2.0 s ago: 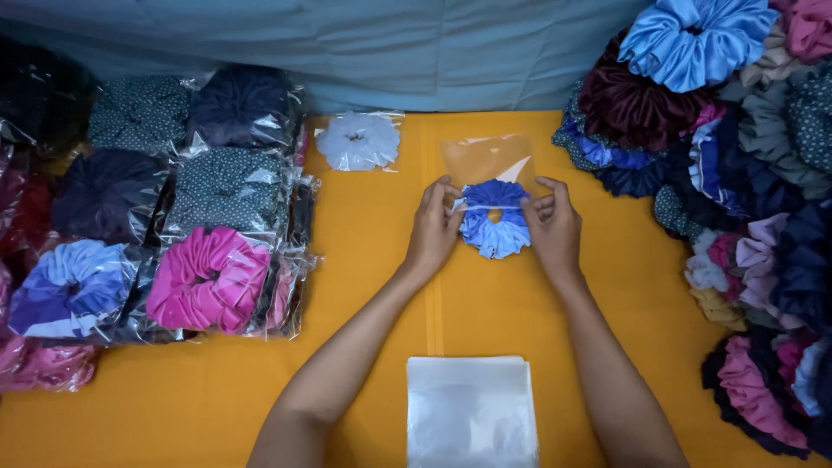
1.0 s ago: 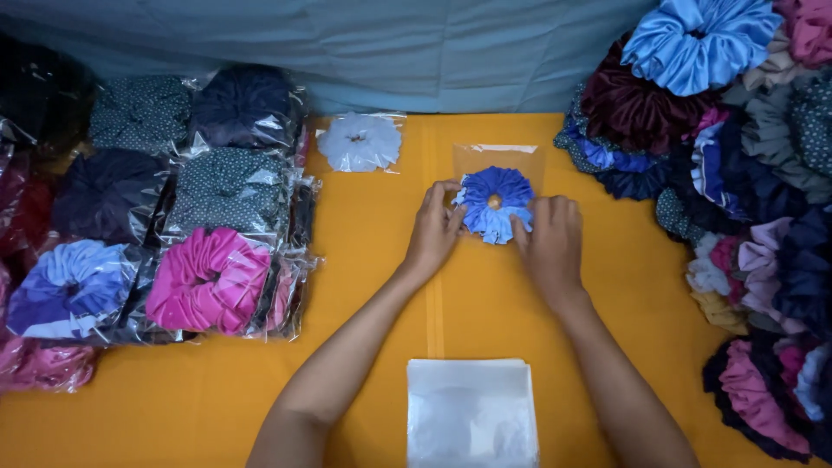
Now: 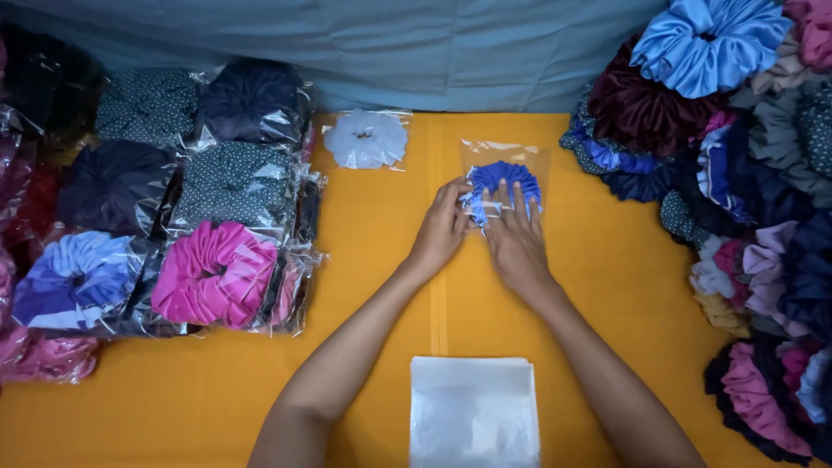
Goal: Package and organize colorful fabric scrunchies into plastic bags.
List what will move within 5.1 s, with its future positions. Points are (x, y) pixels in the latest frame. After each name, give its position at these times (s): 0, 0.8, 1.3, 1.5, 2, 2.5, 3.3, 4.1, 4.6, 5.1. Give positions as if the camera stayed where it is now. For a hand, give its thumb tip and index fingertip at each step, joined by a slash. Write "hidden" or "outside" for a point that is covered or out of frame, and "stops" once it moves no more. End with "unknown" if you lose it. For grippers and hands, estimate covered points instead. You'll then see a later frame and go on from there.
two-tone blue scrunchie: (502, 192) (499, 168) (497, 168) (496, 168) (495, 166) (496, 171) (498, 170) (498, 173) stops
left hand: (466, 208)/(472, 190) (469, 214)/(474, 188) (465, 213)/(470, 187) (467, 215)/(471, 186) (467, 213)/(471, 186) (469, 219)/(470, 188) (469, 222)/(483, 203) (462, 213)/(455, 199) (461, 214)/(467, 215) (466, 217)/(464, 214)
right hand: (487, 228)/(484, 194) (480, 195)/(480, 160) (479, 198)/(474, 162) (481, 203)/(475, 158) (480, 203)/(465, 156) (490, 226)/(492, 193) (493, 235)/(496, 201) (541, 210)/(553, 191) (548, 218)/(539, 212) (540, 231)/(544, 222)

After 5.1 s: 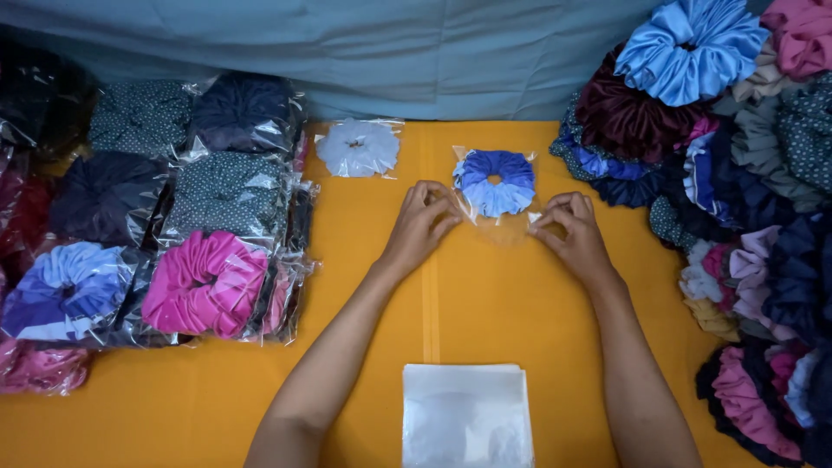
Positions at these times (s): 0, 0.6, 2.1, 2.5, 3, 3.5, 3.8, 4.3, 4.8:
two-tone blue scrunchie: (494, 181) (493, 183) (493, 188) (492, 189) (491, 192) (501, 220) (495, 237) stops
clear plastic bag: (495, 192) (493, 186) (493, 191) (492, 191) (491, 194) (501, 219) (497, 236) stops
left hand: (459, 222)/(456, 219) (458, 217)/(457, 214) (458, 221)/(459, 218) (470, 236)/(465, 208) (454, 228)/(462, 210) (468, 201)/(467, 202) (460, 209)/(446, 191) (477, 226)/(473, 196) (489, 231)/(478, 197)
right hand: (532, 235)/(536, 226) (544, 212)/(551, 208) (538, 211)/(529, 208) (532, 238)/(525, 203) (526, 222)/(524, 205) (537, 201)/(537, 201) (535, 206)/(534, 215) (522, 208)/(522, 216) (526, 210)/(532, 201)

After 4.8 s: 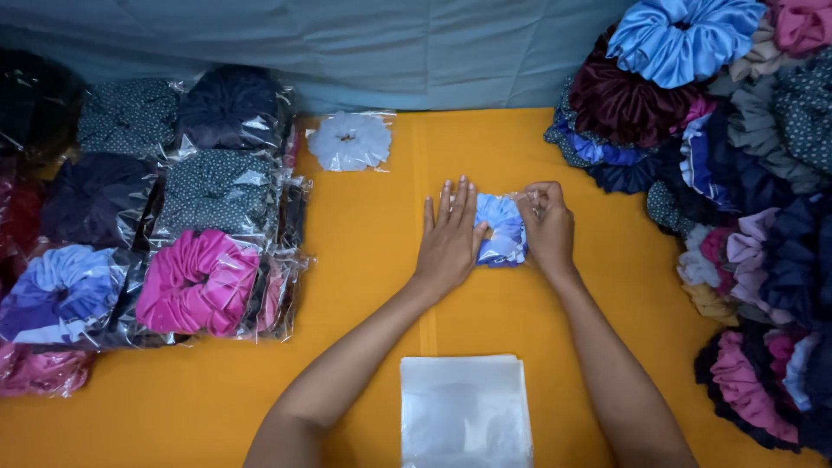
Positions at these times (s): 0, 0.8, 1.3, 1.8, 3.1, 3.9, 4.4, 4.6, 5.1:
two-tone blue scrunchie: (491, 230) (484, 230) (484, 231) (484, 232) (485, 233) (485, 231) (486, 232) (489, 233) (466, 218)
clear plastic bag: (491, 229) (484, 230) (484, 231) (484, 232) (486, 233) (486, 231) (488, 232) (490, 231) (468, 218)
left hand: (485, 221)/(474, 187) (486, 225)/(474, 189) (487, 226)/(474, 189) (486, 224)/(473, 190) (484, 226)/(473, 192) (484, 226)/(472, 211) (448, 202)/(445, 190) (450, 203)/(445, 200) (423, 180)/(414, 170)
right hand: (522, 199)/(528, 189) (494, 233)/(497, 198) (492, 236)/(498, 199) (490, 236)/(495, 200) (485, 240)/(494, 202) (487, 240)/(494, 200) (510, 226)/(508, 194) (517, 232)/(531, 188) (495, 214)/(515, 165)

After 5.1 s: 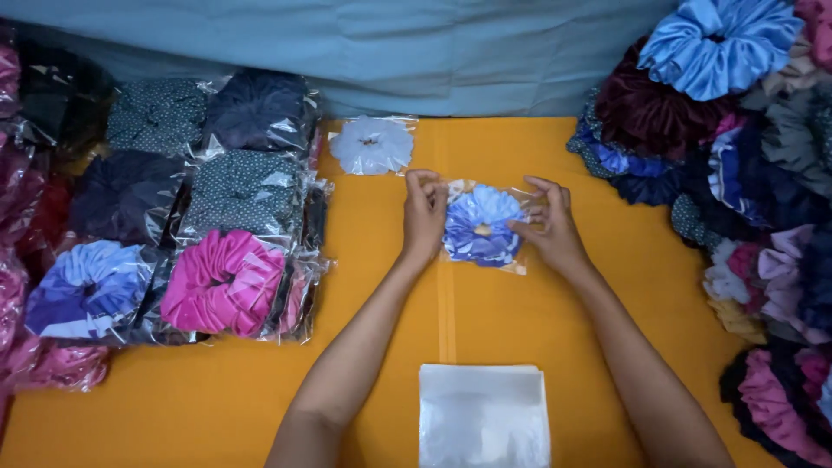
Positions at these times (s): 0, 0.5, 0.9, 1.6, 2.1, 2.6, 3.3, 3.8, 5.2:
two-tone blue scrunchie: (484, 226) (402, 163) (356, 126) (340, 121) (338, 123) (336, 124) (341, 127) (365, 146) (365, 146)
clear plastic bag: (485, 226) (403, 163) (356, 127) (341, 122) (339, 124) (338, 125) (344, 126) (368, 147) (368, 147)
left hand: (441, 188)/(433, 178) (365, 154)/(346, 138) (361, 153)/(345, 124) (374, 160)/(362, 132) (376, 159)/(365, 132) (374, 158)/(359, 129) (387, 159)/(382, 134) (458, 170)/(471, 155) (693, 62)/(704, 34)
right hand: (511, 223)/(533, 175) (430, 161)/(447, 116) (388, 129)/(401, 94) (375, 121)/(383, 97) (378, 126)/(381, 101) (374, 130)/(380, 105) (427, 122)/(423, 93) (732, 86)/(748, 61) (714, 99)/(810, 47)

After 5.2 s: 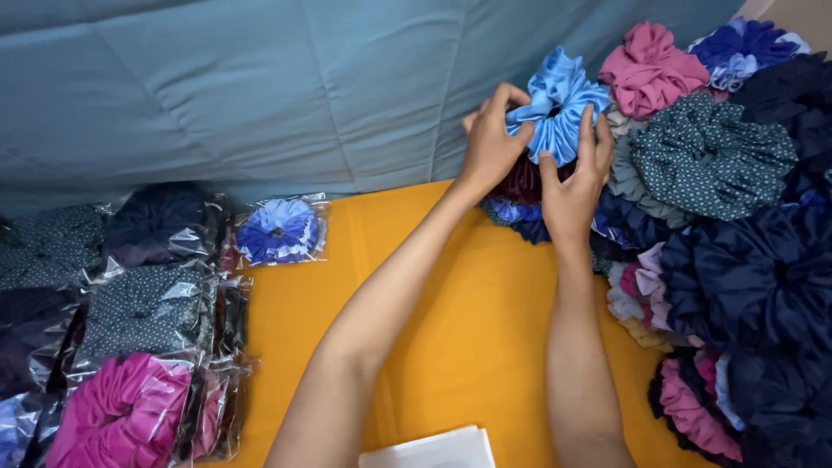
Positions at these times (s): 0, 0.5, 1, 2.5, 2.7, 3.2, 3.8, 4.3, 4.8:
light blue satin scrunchie: (558, 107) (509, 132) (439, 199) (425, 254) stops
left hand: (527, 126)/(527, 107) (506, 122)/(488, 110) (428, 183)/(415, 194) (388, 273)/(381, 246) (394, 282)/(411, 256) (402, 284)/(406, 276) (404, 289)/(403, 284) (401, 288)/(405, 275) (395, 286)/(403, 280)
right hand: (548, 150)/(590, 109) (508, 155)/(525, 113) (441, 203)/(431, 172) (433, 284)/(419, 280) (445, 282)/(423, 279) (435, 283)/(423, 271) (415, 295)/(421, 278) (428, 287)/(428, 278) (441, 275)/(436, 276)

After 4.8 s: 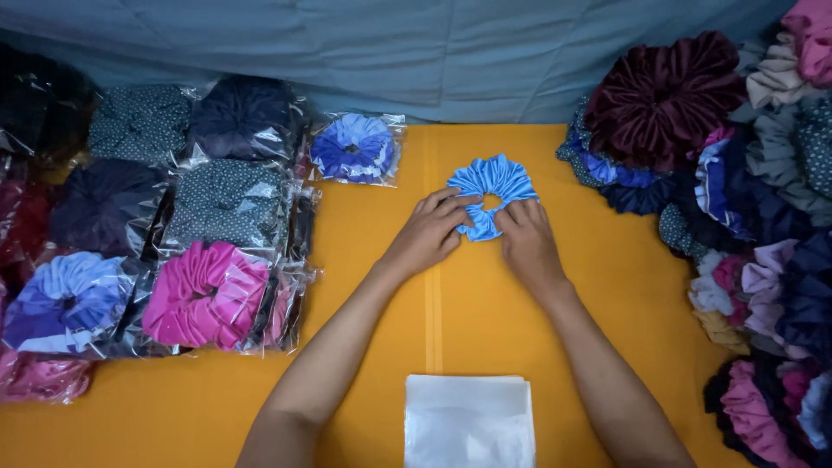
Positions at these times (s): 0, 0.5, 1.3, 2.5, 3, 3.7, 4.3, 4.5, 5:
left hand: (457, 234)/(468, 229) (457, 233)/(471, 221) (464, 229)/(477, 213) (477, 232)/(469, 226) (469, 233)/(470, 223) stops
right hand: (507, 229)/(503, 230) (489, 236)/(492, 227) (489, 237)/(491, 229) (496, 225)/(498, 227) (496, 234)/(492, 229) (502, 231)/(500, 230) (501, 229)/(496, 226) (503, 232)/(500, 225) (502, 225)/(501, 226)

